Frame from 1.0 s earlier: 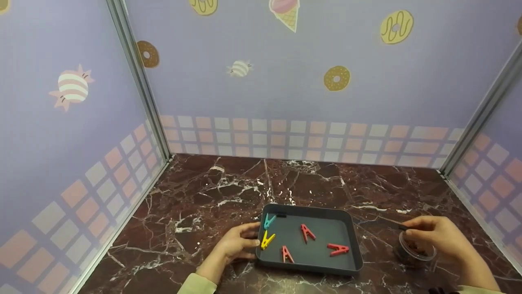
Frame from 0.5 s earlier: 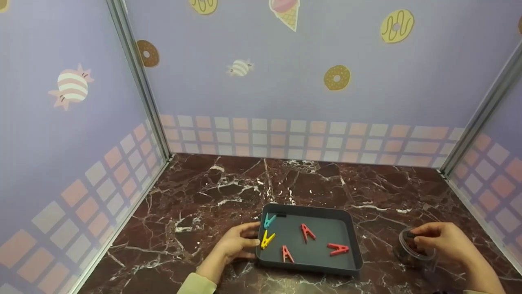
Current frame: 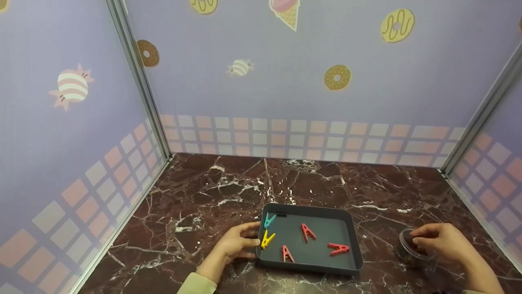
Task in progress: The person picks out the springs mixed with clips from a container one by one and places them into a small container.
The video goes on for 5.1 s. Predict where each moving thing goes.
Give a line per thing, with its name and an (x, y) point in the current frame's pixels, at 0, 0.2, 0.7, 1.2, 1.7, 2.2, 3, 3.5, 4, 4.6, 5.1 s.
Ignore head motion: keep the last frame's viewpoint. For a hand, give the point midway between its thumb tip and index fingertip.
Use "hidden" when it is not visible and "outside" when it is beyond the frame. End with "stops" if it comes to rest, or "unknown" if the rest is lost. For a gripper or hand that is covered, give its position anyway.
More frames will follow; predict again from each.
small black spring: (282, 216) (282, 216) (282, 216) (282, 216) (282, 216) (282, 216) (282, 216) (282, 216) (282, 216) (282, 216) (287, 227)
right hand: (408, 235) (409, 232) (402, 226) (390, 218) (372, 212) (343, 208) (312, 199) (293, 197) (280, 206) (280, 213) (286, 225)

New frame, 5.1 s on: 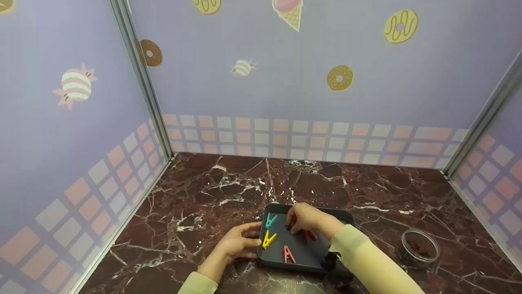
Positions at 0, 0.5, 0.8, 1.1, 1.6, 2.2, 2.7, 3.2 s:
small black spring: (289, 228) (288, 227) (291, 223) (295, 219) (306, 218) (335, 220) (370, 222) (408, 226)
right hand: (287, 225) (286, 222) (289, 220) (292, 218) (303, 216) (331, 218) (366, 218) (403, 223)

